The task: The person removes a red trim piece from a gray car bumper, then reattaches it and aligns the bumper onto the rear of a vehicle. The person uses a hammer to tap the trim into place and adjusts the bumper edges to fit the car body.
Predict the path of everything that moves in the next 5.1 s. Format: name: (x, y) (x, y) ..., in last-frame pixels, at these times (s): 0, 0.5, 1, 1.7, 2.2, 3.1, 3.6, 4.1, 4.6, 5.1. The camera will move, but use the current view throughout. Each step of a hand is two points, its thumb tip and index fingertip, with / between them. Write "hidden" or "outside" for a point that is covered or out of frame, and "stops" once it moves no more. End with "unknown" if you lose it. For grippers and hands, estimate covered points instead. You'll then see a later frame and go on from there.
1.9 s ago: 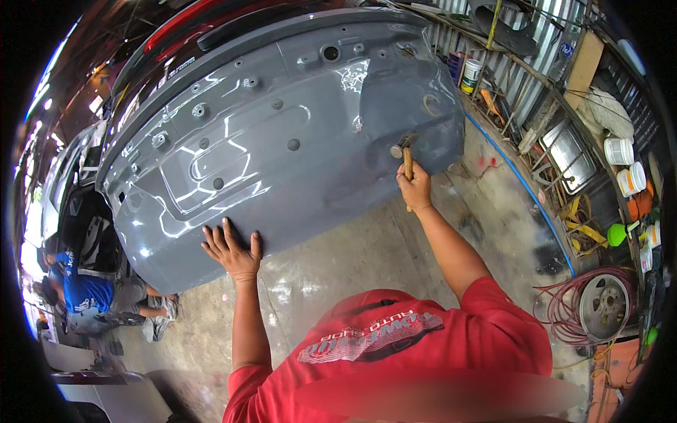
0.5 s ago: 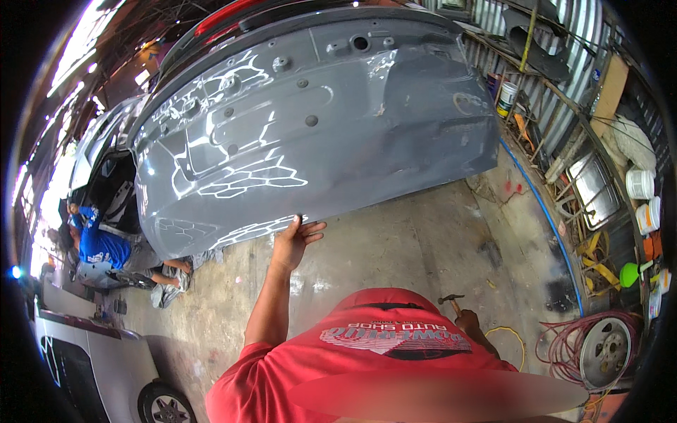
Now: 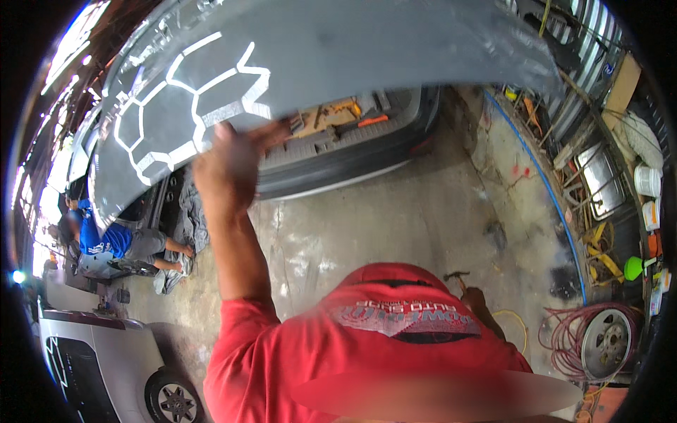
wooden-handled body hammer: (460, 281) (440, 289) (451, 259) (392, 123) (380, 116) hidden hidden (375, 112) stops
gray car tailgate: (307, 53) (147, 38) (156, 29) (166, 20) stops
left hand: (213, 124)/(254, 114) (107, 25)/(144, 5) unknown
right hand: (463, 297)/(465, 296) (443, 302)/(446, 304) (449, 273)/(452, 277) (392, 136)/(393, 134) (378, 118)/(386, 115) (286, 48)/(285, 54) (268, 43)/(268, 44) (271, 56)/(276, 49) (281, 52)/(279, 57) (276, 60)/(281, 63)

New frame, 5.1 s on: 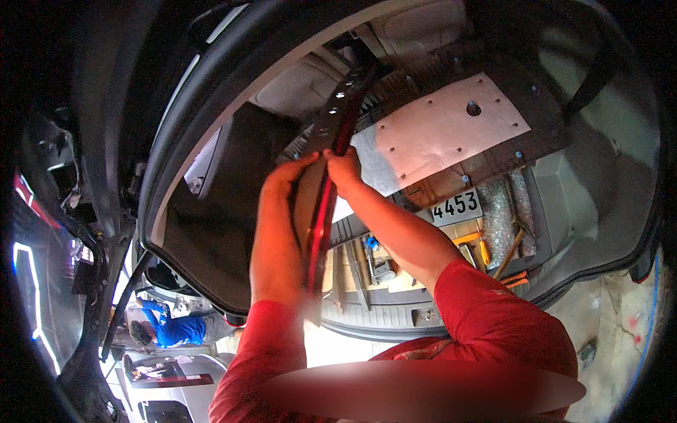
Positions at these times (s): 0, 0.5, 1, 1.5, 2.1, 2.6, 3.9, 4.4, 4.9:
long red and gray taillight trim piece: (328, 159) (278, 197) (343, 261) (386, 302) (381, 313) (396, 293) (417, 286) (409, 292) (399, 308)
left hand: (317, 154)/(316, 166) (264, 210)/(252, 203) (347, 339)/(312, 320) (368, 386)/(349, 358) (380, 391)/(369, 359) (374, 355)/(369, 334) (396, 331)/(397, 330) (399, 323)/(404, 327) (401, 321)/(404, 330)
right hand: (325, 153)/(337, 151) (290, 202)/(292, 191) (377, 194)/(354, 203) (395, 262)/(380, 269) (386, 276)/(373, 281) (389, 288)/(376, 293) (440, 227)/(454, 214) (440, 183)/(441, 174) (448, 182)/(455, 177)

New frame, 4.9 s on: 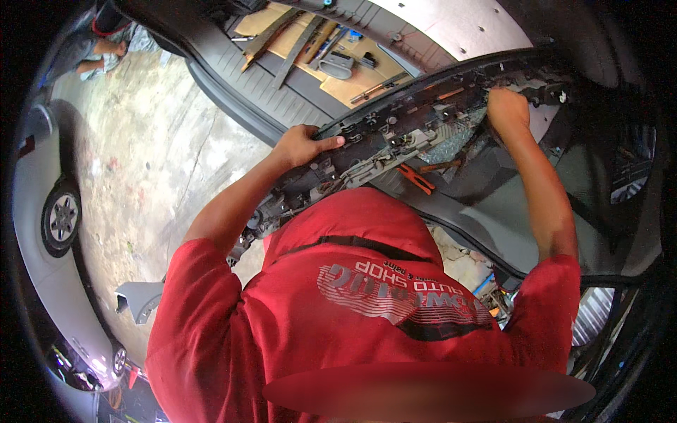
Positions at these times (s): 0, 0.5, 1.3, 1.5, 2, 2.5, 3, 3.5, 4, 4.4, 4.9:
wooden-handled body hammer: (439, 166) (439, 166) (431, 167) (445, 178) (505, 124) (510, 131) (518, 131) (515, 134) (502, 135) (510, 134) (504, 133)
long red and gray taillight trim piece: (376, 135) (388, 135) (364, 104) (360, 101) (376, 111) (381, 125) (379, 123) (373, 124) stops
left hand: (341, 142)/(319, 147) (337, 141)/(313, 146) (296, 128)/(288, 130) (295, 127)/(285, 134) (308, 136)/(292, 136) (318, 140)/(299, 138) (317, 139)/(297, 137) (315, 141)/(295, 138) stops
right hand: (497, 98)/(499, 100) (496, 104)/(498, 103) (435, 157)/(445, 167) (440, 171)/(438, 174) (502, 115)/(522, 103) (513, 120)/(525, 101) (518, 121)/(527, 108) (508, 121)/(514, 103) (505, 119)/(511, 102) (508, 120)/(515, 103) (500, 119)/(506, 101)

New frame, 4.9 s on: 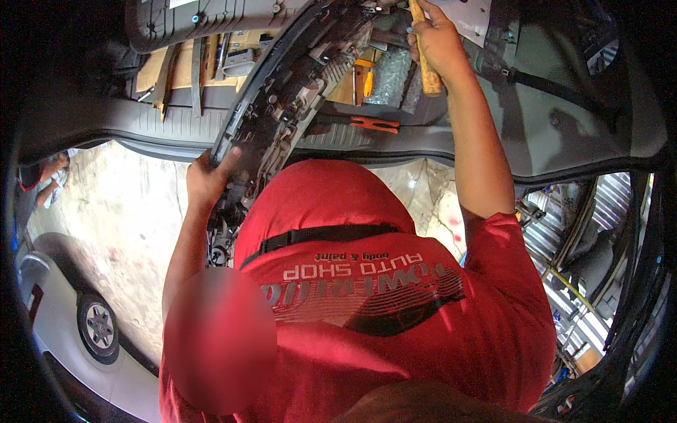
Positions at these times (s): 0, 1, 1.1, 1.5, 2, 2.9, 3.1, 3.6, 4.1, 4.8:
wooden-handled body hammer: (422, 34) (427, 30) (424, 33) (419, 36) (431, 27) (424, 28) (418, 32) (406, 96) (394, 115) (394, 115)
long red and gray taillight trim piece: (284, 100) (283, 101) (285, 99) (283, 101) (283, 101) (281, 103) (281, 102) (278, 107) (275, 103) (270, 99)
right hand: (414, 22)/(412, 1) (428, 16)/outside (417, 21)/outside (415, 25)/(413, 3) (424, 20)/(426, 2) (418, 19)/outside (416, 20)/outside (400, 103)/(417, 86) (376, 29)/(391, 18) (366, 62)/(378, 58)

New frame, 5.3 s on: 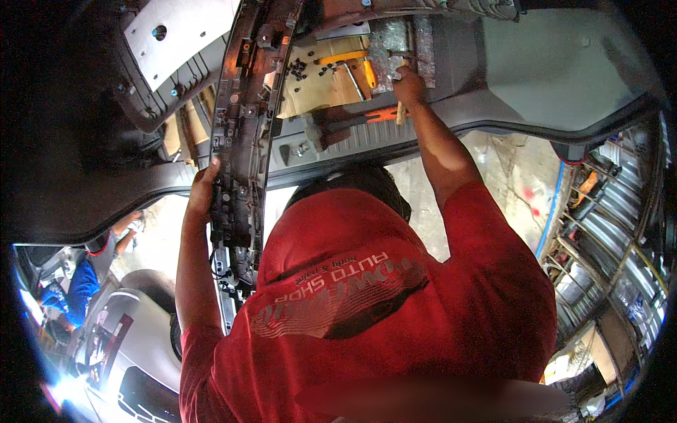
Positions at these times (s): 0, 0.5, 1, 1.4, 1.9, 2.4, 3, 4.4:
wooden-handled body hammer: (403, 87) (411, 72) (347, 86) (350, 28) (347, 19) (361, 4) (299, 27) (257, 223)
long red and gray taillight trim piece: (243, 132) (250, 79) (276, 52) (285, 44) (241, 133) (239, 170) (235, 191) (244, 200)
left hand: (213, 158)/(233, 169) (217, 162)/(225, 166) (241, 72)/(239, 90) (275, 16)/(251, 35) (196, 235)/(215, 220) (171, 251)/(207, 234) (188, 245)/(208, 220) (200, 246)/(216, 216)
right hand: (393, 79)/(399, 69) (400, 86)/(407, 81) (325, 104)/(318, 91) (323, 45)/(316, 16) (337, 22)/outside outside (355, 30)/outside (310, 194)/(257, 193)

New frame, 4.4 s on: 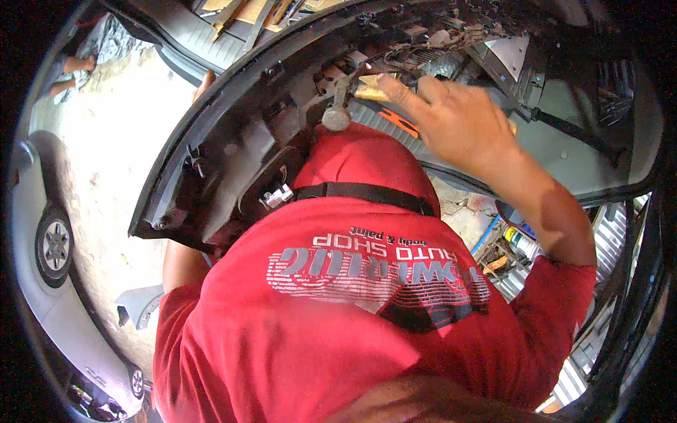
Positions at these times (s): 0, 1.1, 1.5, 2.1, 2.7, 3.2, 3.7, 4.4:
wooden-handled body hammer: (386, 95) (381, 103) (388, 89) (367, 116) (382, 106) (452, 147) (428, 133) (425, 103)
long red and gray taillight trim piece: (312, 79) (313, 80) (316, 76) (316, 73) hidden hidden hidden (331, 2)
right hand: (417, 116)/(383, 80) (414, 115)/(377, 84) (414, 112)/(384, 82) (415, 124)/(378, 97) (421, 123)/(384, 93) (455, 158)/(458, 144) (423, 139)/(431, 137) (416, 107)/(426, 100)

